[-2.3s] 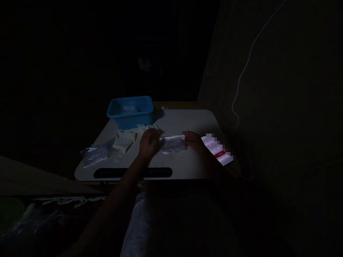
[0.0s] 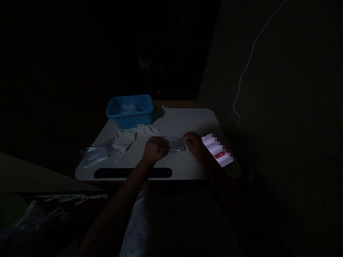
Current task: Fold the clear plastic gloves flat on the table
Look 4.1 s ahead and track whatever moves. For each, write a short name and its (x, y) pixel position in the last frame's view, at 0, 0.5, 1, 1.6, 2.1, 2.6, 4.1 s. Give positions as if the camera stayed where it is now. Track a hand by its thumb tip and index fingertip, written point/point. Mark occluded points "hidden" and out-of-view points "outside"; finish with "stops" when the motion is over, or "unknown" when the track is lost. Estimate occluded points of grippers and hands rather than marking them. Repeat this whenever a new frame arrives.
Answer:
left hand: (164, 147)/(166, 149) (163, 146)/(165, 148) (162, 143)/(164, 140) (184, 145)/(178, 137) (176, 145)/(173, 137) (166, 144)/(163, 135) (166, 144)/(159, 135)
right hand: (187, 141)/(181, 138) (173, 148)/(175, 137) (169, 156)/(175, 137) (175, 152)/(175, 137) (170, 154)/(176, 137) (170, 153)/(176, 137) (170, 151)/(176, 136)

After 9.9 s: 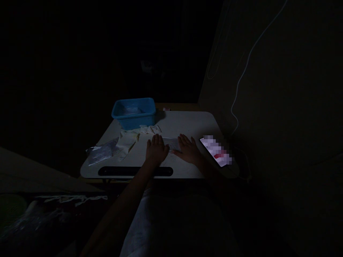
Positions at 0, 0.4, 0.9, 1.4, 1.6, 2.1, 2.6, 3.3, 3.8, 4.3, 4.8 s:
clear plastic glove: (173, 144) (173, 144) (172, 145) (173, 144) (174, 145) (173, 145) (174, 145) (174, 143) (174, 147) (175, 139) (178, 138)

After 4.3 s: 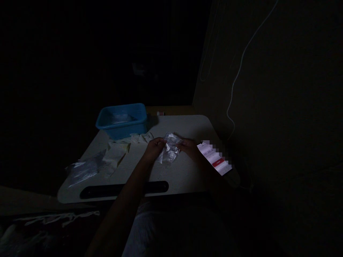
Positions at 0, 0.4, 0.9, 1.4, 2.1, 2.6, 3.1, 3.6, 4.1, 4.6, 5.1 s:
left hand: (168, 141)/(166, 145) (168, 145)/(168, 146) (167, 145)/(166, 145) (166, 145)/(166, 145) (165, 146)/(166, 145) (167, 147)/(171, 140) (167, 146)/(169, 139) (170, 151)/(169, 141) stops

